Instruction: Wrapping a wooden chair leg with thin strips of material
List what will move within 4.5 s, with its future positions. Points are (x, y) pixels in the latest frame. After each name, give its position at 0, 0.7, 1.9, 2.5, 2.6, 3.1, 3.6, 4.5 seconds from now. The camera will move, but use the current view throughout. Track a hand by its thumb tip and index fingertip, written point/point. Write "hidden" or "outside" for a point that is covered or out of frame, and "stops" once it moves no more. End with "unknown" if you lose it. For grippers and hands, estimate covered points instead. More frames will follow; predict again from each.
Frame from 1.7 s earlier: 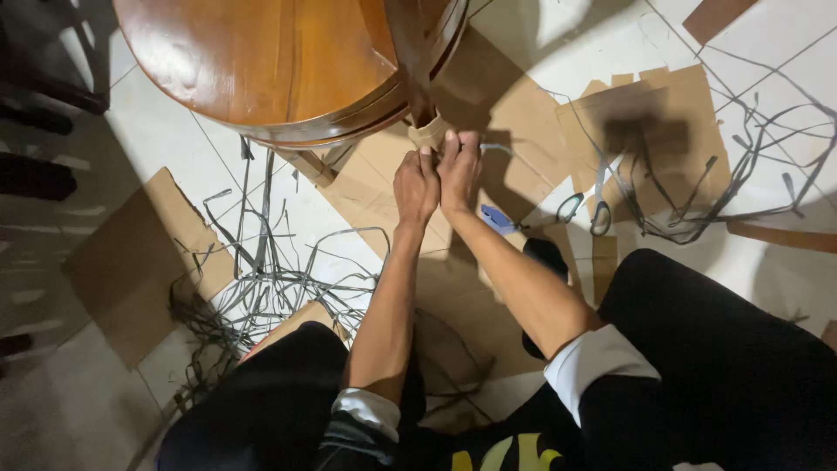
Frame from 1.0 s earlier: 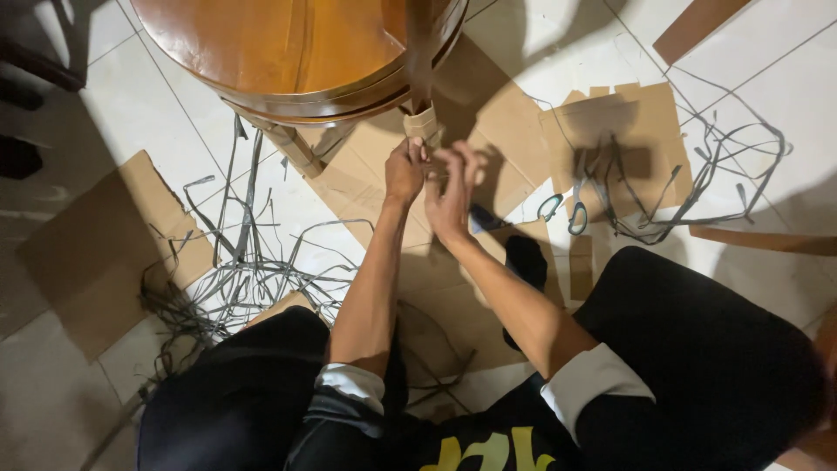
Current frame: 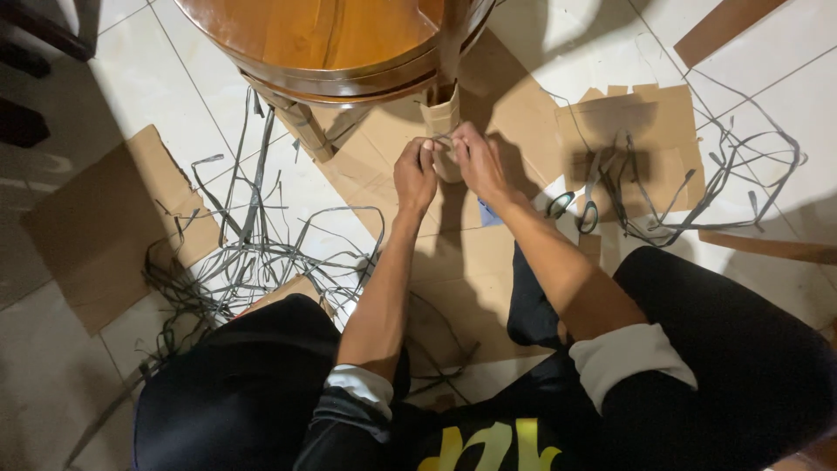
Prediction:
grey plastic tying strip: (441, 140) (428, 129) (436, 121) (432, 126) (429, 124) (436, 128) (448, 103) (443, 108)
left hand: (426, 138)/(437, 147) (402, 134)/(419, 145) (439, 129)/(431, 126) (430, 128)/(433, 121) (432, 129)/(438, 116) (420, 122)/(430, 118) (426, 95)/(436, 108) (409, 91)/(415, 103)
right hand: (457, 141)/(451, 138) (448, 131)/(442, 130) (442, 127)/(438, 134) (432, 132)/(428, 136) (435, 127)/(431, 131) (459, 119)/(457, 115) (459, 97)/(457, 107) (452, 104)/(447, 101)

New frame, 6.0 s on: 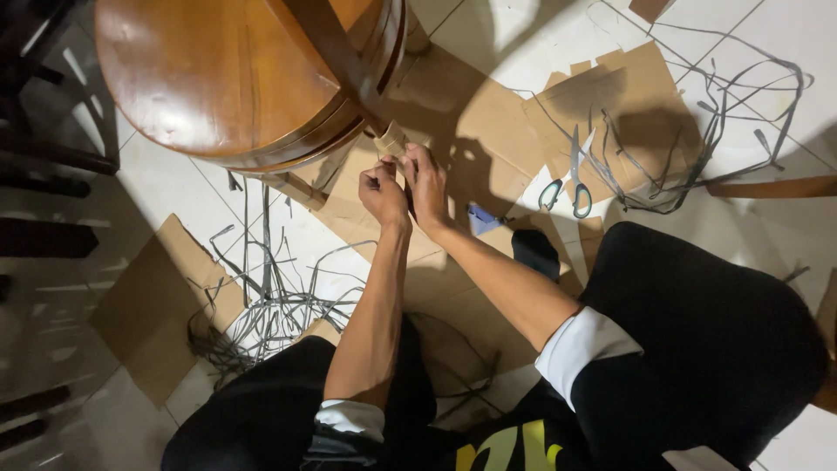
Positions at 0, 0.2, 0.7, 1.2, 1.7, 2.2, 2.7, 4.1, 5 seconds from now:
grey plastic tying strip: (394, 158) (394, 161) (397, 177) (405, 195) (401, 180) (398, 160) (402, 154) (398, 153) (394, 156)
left hand: (381, 162)/(388, 168) (381, 169)/(392, 179) (396, 185)/(401, 193) (402, 191)/(410, 199) (403, 191)/(412, 191) (403, 150)/(404, 162) (400, 147)/(403, 152) (399, 154)/(396, 149) (393, 155)/(390, 149)
right hand: (407, 157)/(407, 154) (408, 161)/(407, 159) (400, 161)/(398, 168) (391, 167)/(396, 170) (385, 162)/(393, 169) (393, 164)/(396, 172) (408, 161)/(407, 169) (401, 148)/(401, 146) (398, 152)/(397, 149)

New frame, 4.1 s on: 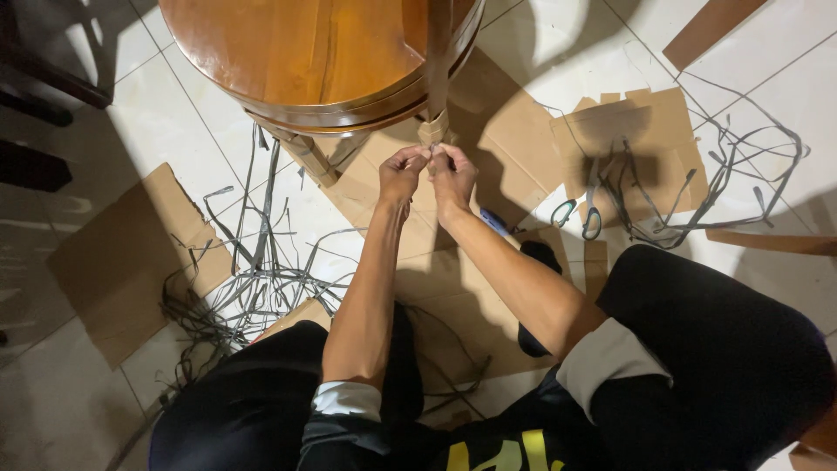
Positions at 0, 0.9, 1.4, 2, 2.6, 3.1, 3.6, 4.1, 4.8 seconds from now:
left hand: (432, 153)/(429, 147) (426, 153)/(424, 146) (420, 157)/(418, 160) (412, 149)/(411, 155) (436, 152)/(429, 158) (429, 152)/(424, 157) (428, 153)/(427, 153) (429, 149)/(427, 151) (438, 149)/(434, 150)
right hand: (434, 148)/(434, 145) (431, 150)/(430, 148) (442, 145)/(443, 138) (465, 125)/(461, 125) (462, 123)/(460, 125) (464, 143)/(461, 126) (444, 156)/(440, 157) (435, 166)/(425, 167) (438, 150)/(440, 146)

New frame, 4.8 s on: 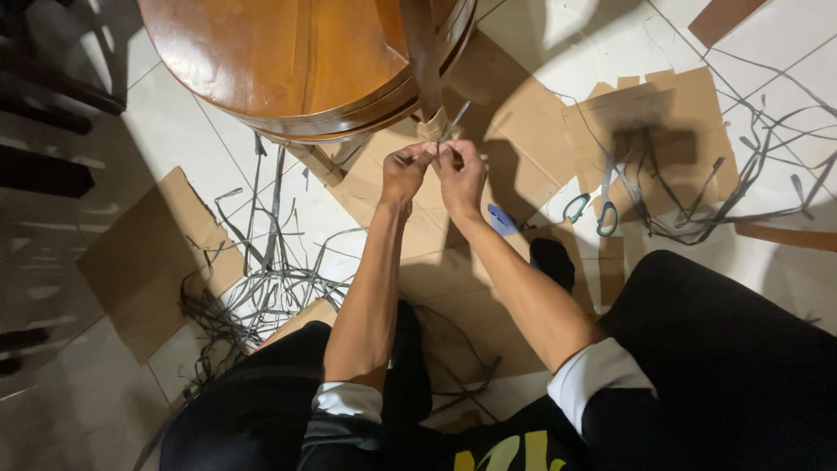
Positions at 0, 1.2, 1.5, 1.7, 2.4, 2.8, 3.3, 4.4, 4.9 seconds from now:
left hand: (442, 143)/(438, 143) (430, 147)/(429, 150) (432, 144)/(432, 144) (425, 145)/(427, 142) (430, 145)/(428, 142) (436, 151)/(433, 143) (430, 151)/(429, 146) (403, 298)/(397, 290) (326, 311)/(330, 308)
right hand: (443, 143)/(445, 139) (433, 147)/(430, 146) (433, 149)/(433, 147) (434, 148)/(435, 145) (438, 145)/(437, 143) (441, 139)/(439, 143) (442, 139)/(440, 145) (460, 258)/(461, 258) (421, 309)/(428, 301)

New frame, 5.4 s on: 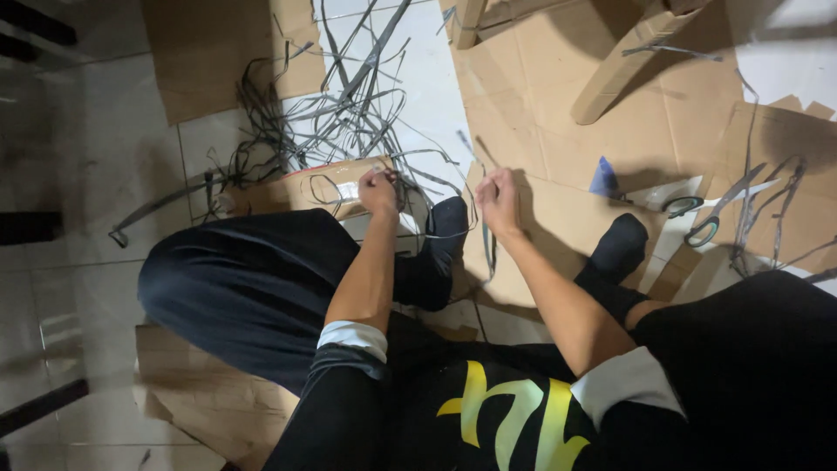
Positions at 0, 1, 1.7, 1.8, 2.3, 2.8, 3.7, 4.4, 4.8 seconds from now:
long looped grey strip: (479, 216) (481, 182) (487, 191) (487, 191) (485, 195) (490, 195) (517, 242) stops
thin grey plastic strip: hidden hidden hidden hidden hidden (355, 69) (497, 134) (634, 125) (600, 92)
left hand: (380, 174)/(380, 171) (382, 139)/(375, 132) (380, 125)/(375, 114) (364, 130)/(357, 118) (392, 119)/(386, 110) (359, 72)/(359, 64) (488, 146)/(494, 143) (594, 98)/(593, 58) (624, 74)/(616, 50)
right hand: (489, 176)/(486, 181) (478, 197)/(486, 172) (480, 216)/(490, 191) (480, 216)/(490, 191) (479, 217)/(489, 194) (486, 212)/(492, 190) (511, 120)/(501, 116) (649, 99)/(650, 97) (621, 76)/(620, 67)

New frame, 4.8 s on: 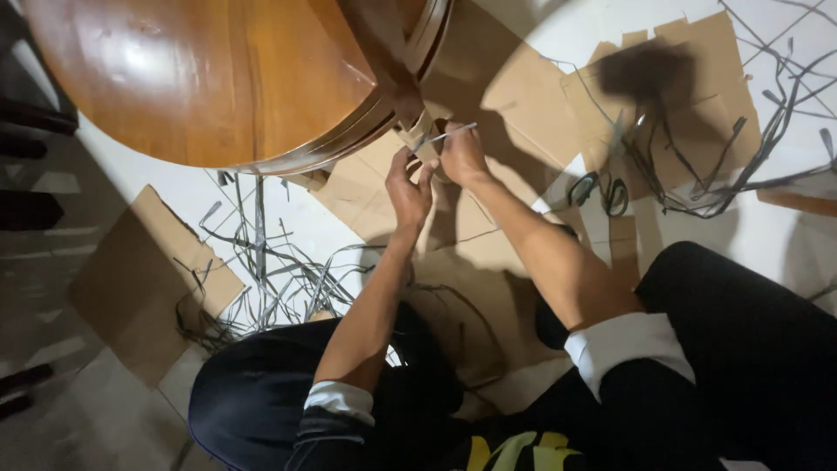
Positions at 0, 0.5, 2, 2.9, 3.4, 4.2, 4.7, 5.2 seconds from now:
thin grey plastic strip: (441, 162) (425, 167) (425, 178) (435, 200) (424, 200) (442, 183) (442, 175) (437, 189)
left hand: (436, 158)/(417, 143) (436, 160)/(410, 151) (419, 184)/(421, 181) (441, 216)/(441, 223) (413, 203)/(423, 204) (447, 167)/(449, 173) (436, 179)/(442, 181) (429, 192)/(435, 193)
right hand: (446, 142)/(442, 134) (425, 175)/(449, 147) (459, 158)/(454, 156) (440, 189)/(426, 181) (432, 184)/(425, 190) (441, 185)/(440, 188) (454, 162)/(452, 165) (441, 177)/(437, 173)

